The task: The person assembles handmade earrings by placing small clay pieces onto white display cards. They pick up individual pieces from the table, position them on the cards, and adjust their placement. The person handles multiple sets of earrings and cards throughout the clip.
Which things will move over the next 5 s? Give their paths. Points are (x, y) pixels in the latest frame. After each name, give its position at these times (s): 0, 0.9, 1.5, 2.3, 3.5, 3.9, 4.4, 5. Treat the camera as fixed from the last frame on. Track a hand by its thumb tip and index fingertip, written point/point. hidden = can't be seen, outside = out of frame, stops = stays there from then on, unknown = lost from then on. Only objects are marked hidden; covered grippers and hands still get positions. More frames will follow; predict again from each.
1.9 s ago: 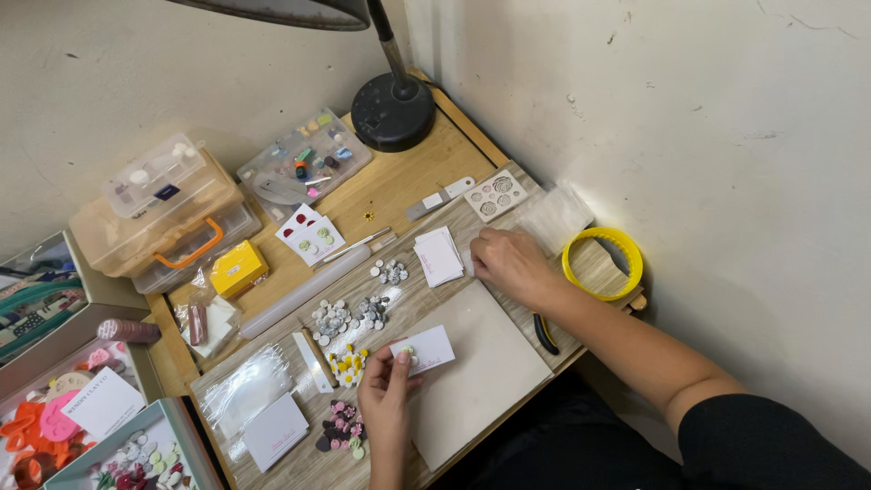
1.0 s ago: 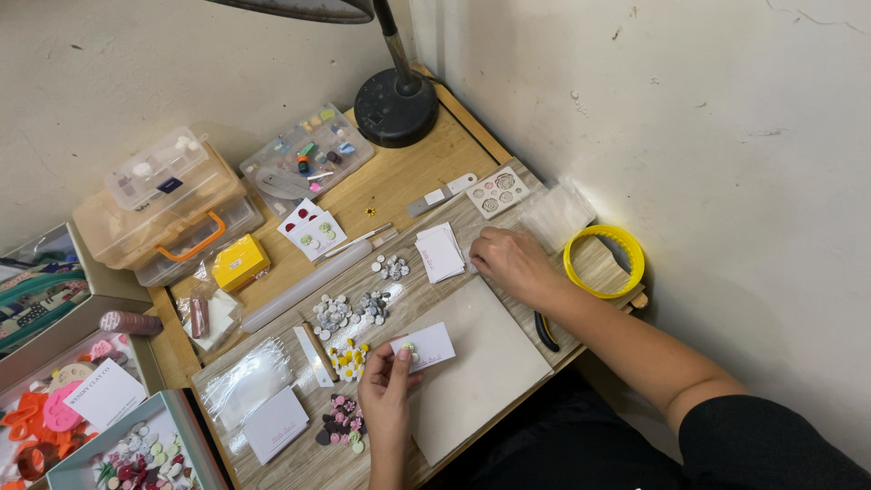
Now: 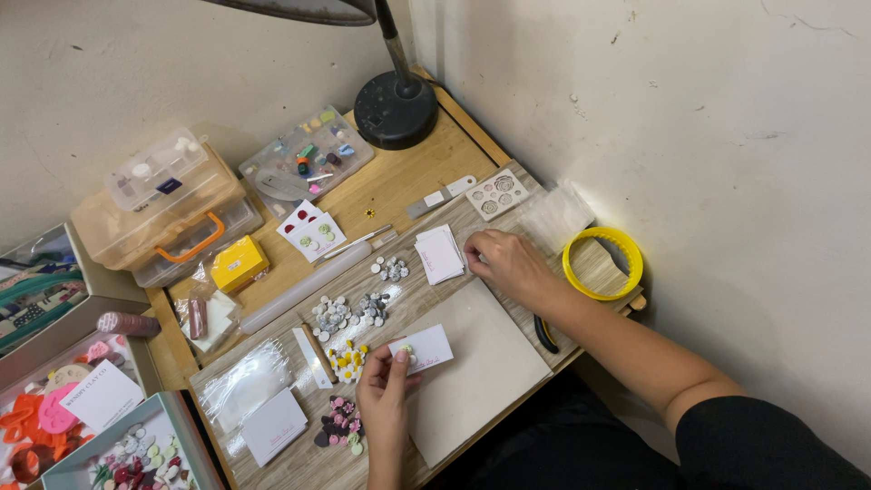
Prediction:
white earring display card: (422, 351) (417, 349) (424, 376) (437, 381) (461, 404) (463, 403) (461, 405) (435, 384)
green and white clay earring: (407, 351) (404, 352) (405, 376) (423, 377) (442, 410) (443, 410) (442, 408) (423, 383)
left hand: (401, 355)/(400, 345) (396, 351)/(394, 341) (396, 374)/(399, 358) (414, 377)/(418, 364) (444, 413)/(439, 404) (443, 412)/(434, 400) (440, 411)/(429, 399) (419, 385)/(403, 366)
right hand: (474, 257)/(472, 252) (444, 288)/(437, 287) (427, 349)/(418, 342) (419, 364)/(414, 359) (451, 382)/(451, 378) (445, 393)/(447, 390) (440, 401)/(441, 400) (430, 344)/(418, 362)

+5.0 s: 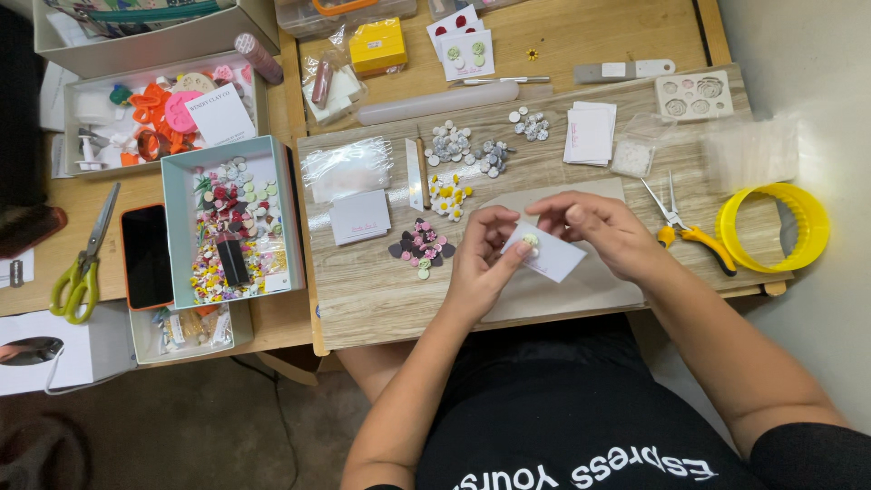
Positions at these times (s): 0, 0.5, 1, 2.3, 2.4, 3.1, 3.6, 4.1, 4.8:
white earring display card: (543, 252) (532, 236) (535, 235) (403, 231) (384, 242) (351, 274) (438, 222) (567, 201) (576, 210)
green and white clay earring: (531, 245) (517, 227) (520, 227) (389, 230) (368, 243) hidden hidden hidden (558, 206)
green and white clay earring: (423, 269) (423, 269) (423, 269) (423, 269) (423, 269) (415, 270) (489, 215) (601, 205) (594, 214)
left hand: (528, 244)/(517, 220) (526, 233)/(502, 224) (521, 228)/(494, 202) (389, 229)/(382, 213) (368, 239)/(362, 223) (338, 272)/(333, 257) (412, 211)/(423, 205) (560, 187)/(563, 177) (573, 200)/(579, 190)
right hand: (561, 211)/(532, 224) (541, 231)/(533, 216) (544, 228)/(536, 215) (453, 226)/(445, 211) (431, 240)/(423, 227) (417, 275)/(417, 263) (498, 212)/(499, 212) (610, 206)/(609, 194) (601, 215)/(602, 202)

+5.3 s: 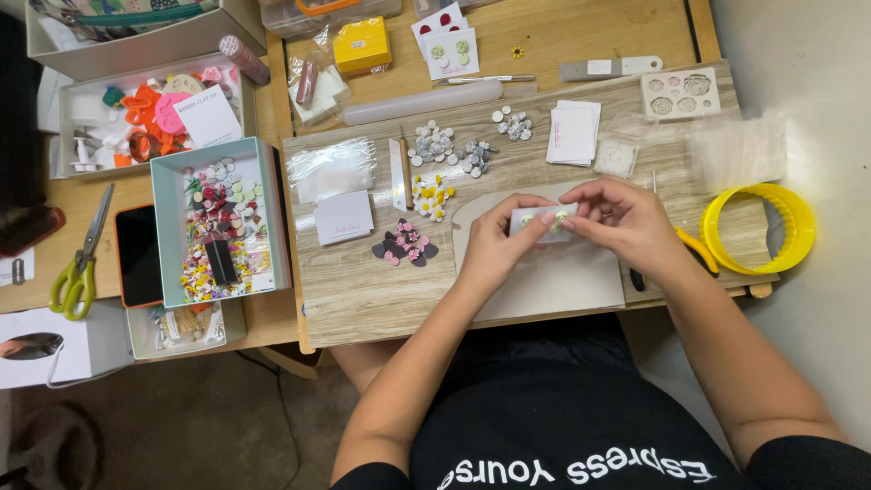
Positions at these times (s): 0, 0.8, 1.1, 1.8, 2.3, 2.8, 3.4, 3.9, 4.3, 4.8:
white earring display card: (543, 223) (548, 205) (569, 169) (574, 170) (572, 171) (569, 173) (568, 173) (571, 172) (553, 205) (526, 259)
green and white clay earring: (527, 220) (531, 204) (552, 169) (556, 168) (554, 170) (551, 172) (550, 172) (554, 172) (537, 206) (504, 260)
green and white clay earring: (559, 219) (565, 199) (586, 164) (592, 163) (591, 165) (587, 168) (585, 168) (590, 169) (574, 207) (539, 264)
left hand: (544, 212)/(549, 205) (563, 202)/(557, 188) (583, 165)/(575, 155) (589, 166)/(582, 157) (586, 168)/(580, 158) (582, 168)/(576, 160) (581, 168)/(574, 160) (582, 169)/(575, 161) (570, 214)/(566, 201) (541, 267)/(537, 258)
right hand: (567, 222)/(569, 194) (591, 171)/(589, 159) (619, 155)/(618, 147) (608, 171)/(613, 172) (606, 171)/(615, 167) (610, 169)/(614, 169) (613, 169)/(619, 169) (617, 171)/(624, 165) (596, 191)/(599, 185) (553, 247)/(555, 236)

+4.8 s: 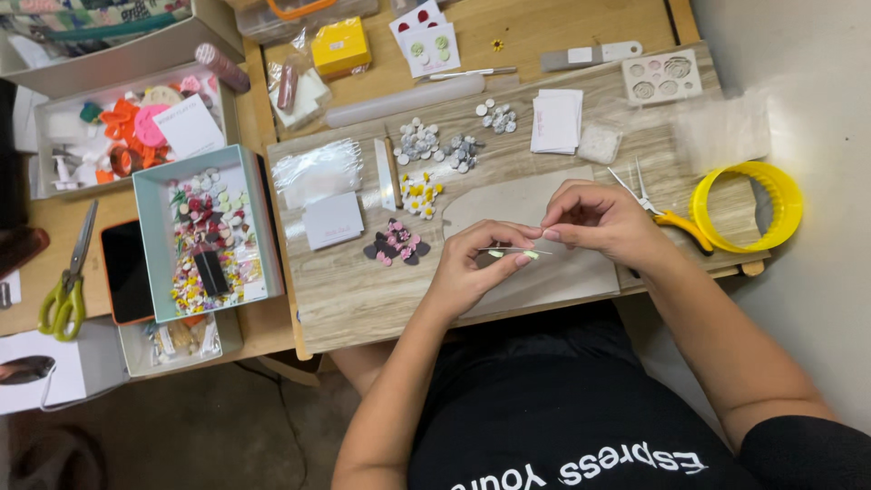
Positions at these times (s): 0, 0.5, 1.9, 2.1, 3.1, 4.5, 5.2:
white earring display card: (517, 250) (507, 256) (512, 255) (513, 255) (509, 218) (535, 223) (522, 229)
green and white clay earring: (495, 253) (487, 260) (490, 256) (489, 254) (493, 219) (522, 212) (506, 225)
green and white clay earring: (531, 255) (520, 261) (524, 259) (522, 259) (523, 215) (549, 219) (536, 227)
left hand: (532, 258)/(528, 249) (522, 263)/(520, 253) (523, 262)/(514, 250) (520, 260)/(512, 249) (477, 213)/(491, 192) (520, 230)/(509, 191) (520, 224)/(506, 210)
right hand: (544, 237)/(546, 226) (537, 235)/(536, 233) (527, 250)/(526, 250) (525, 250)/(524, 251) (539, 211)/(532, 198) (555, 214)/(542, 198) (540, 224)/(530, 205)

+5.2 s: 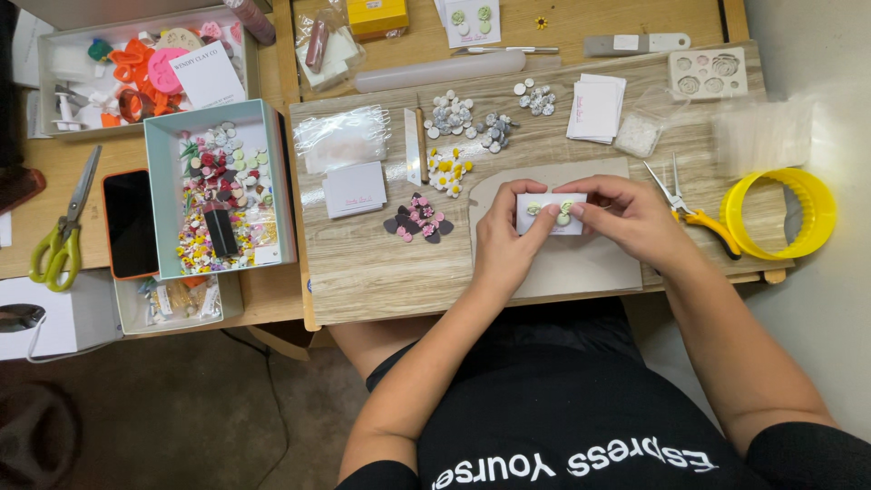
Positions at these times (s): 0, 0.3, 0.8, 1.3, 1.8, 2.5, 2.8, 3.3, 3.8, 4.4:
white earring display card: (551, 214) (540, 211) (536, 189) (539, 190) (531, 196) (505, 206) (529, 215) (531, 223) (525, 226) (523, 228)
green and white clay earring: (535, 208) (525, 208) (518, 183) (521, 189) (514, 196) (484, 203) (505, 208) (508, 213) (503, 216) (498, 219)
green and white clay earring: (566, 212) (556, 209) (550, 187) (552, 188) (546, 192) (517, 202) (541, 213) (540, 233) (525, 241) (524, 242)
left hand: (553, 207)/(538, 192) (537, 217)/(520, 182) (508, 209)/(500, 173) (511, 212)/(507, 186) (501, 205)/(497, 187) (478, 208)/(466, 183) (496, 215)/(483, 189) (511, 218)/(502, 205) (505, 224)/(498, 210) (503, 226)/(493, 215)
right hand: (570, 211)/(560, 190) (562, 205)/(551, 184) (561, 183)/(549, 162) (566, 182)/(552, 160) (548, 201)/(541, 164) (523, 203)/(510, 171) (527, 188)/(515, 177) (526, 209)/(524, 204) (522, 213)/(521, 209) (520, 216)/(519, 213)

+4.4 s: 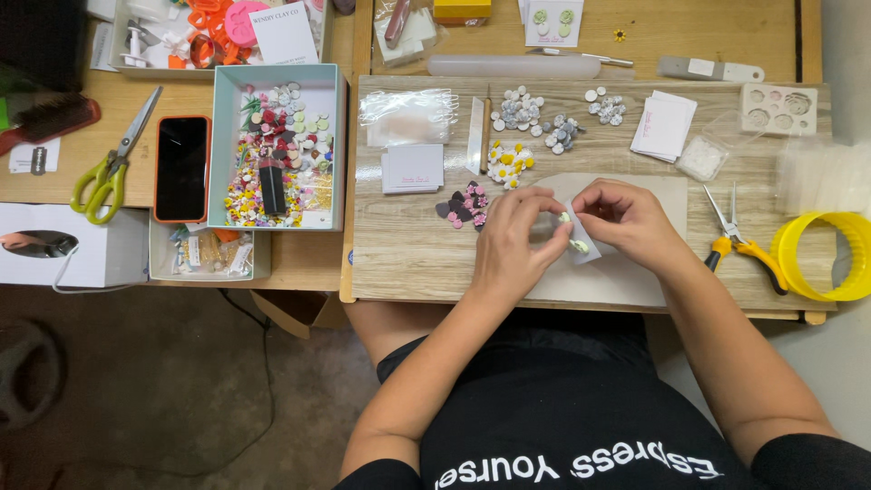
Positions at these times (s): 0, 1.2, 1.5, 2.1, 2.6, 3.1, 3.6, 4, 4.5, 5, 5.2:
white earring display card: (578, 233) (572, 205) (571, 206) (568, 222) stops
green and white clay earring: (565, 218) (555, 200) (554, 201) (557, 221) stops
green and white clay earring: (578, 246) (586, 202) (585, 203) (587, 222) stops
white card with green earring pair: (553, 23) (553, 23) (553, 23) (553, 23) (553, 23) (553, 23) (553, 23) (554, 21) (552, 30) (560, 13) (570, 35)
left hand: (568, 225)/(560, 213) (540, 202)/(541, 192) (535, 207)/(536, 189) (538, 217)/(544, 194) (529, 199)/(530, 192) (533, 156)/(536, 151) (530, 5)/outside (534, 16)/outside (532, 22)/(524, 4) outside (543, 16)/(540, 5)
right hand: (575, 221)/(574, 218) (598, 194)/(580, 181) (599, 191)/(585, 182) (608, 204)/(604, 189) (604, 205)/(601, 193) (595, 167)/(592, 157) (586, 8)/outside (577, 23)/(589, 4) (575, 27)/(579, 18) (588, 7)/(590, 2) (602, 31)/(600, 27)

